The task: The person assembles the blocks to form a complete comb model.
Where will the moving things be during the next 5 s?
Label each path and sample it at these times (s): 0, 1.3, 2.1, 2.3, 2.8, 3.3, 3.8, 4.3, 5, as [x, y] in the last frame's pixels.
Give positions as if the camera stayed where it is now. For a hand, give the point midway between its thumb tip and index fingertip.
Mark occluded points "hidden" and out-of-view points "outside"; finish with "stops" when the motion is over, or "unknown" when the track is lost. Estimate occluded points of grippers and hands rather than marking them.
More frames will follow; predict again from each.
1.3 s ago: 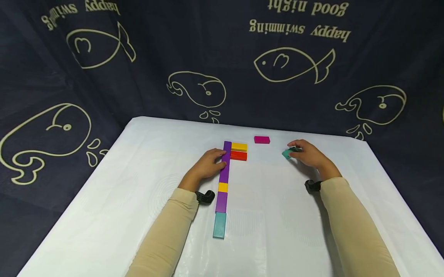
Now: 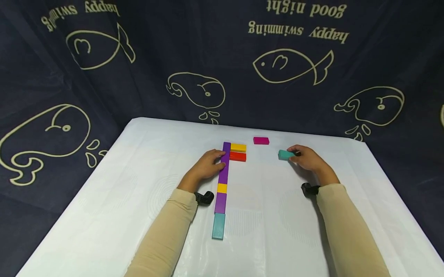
teal rectangular block: [287, 155] [257, 159] [244, 162] [242, 163] [239, 165] stops
right hand: [290, 154] [259, 160] [247, 163] [244, 163] [241, 166] [240, 167] [239, 167] [239, 167] [254, 153]

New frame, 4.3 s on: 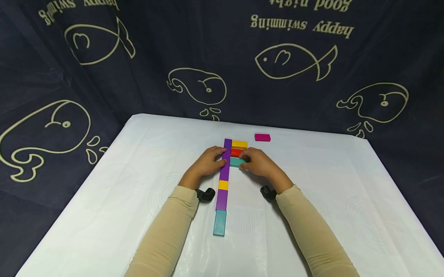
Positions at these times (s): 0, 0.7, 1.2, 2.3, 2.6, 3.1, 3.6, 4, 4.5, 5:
magenta rectangular block: [262, 138] [262, 138] [262, 138] [262, 137] [262, 139] [262, 139] [260, 141] [256, 146] [250, 156] [243, 163]
right hand: [240, 163] [255, 150] [265, 141] [266, 137] [266, 138] [266, 140] [265, 142] [261, 147] [254, 157] [247, 164]

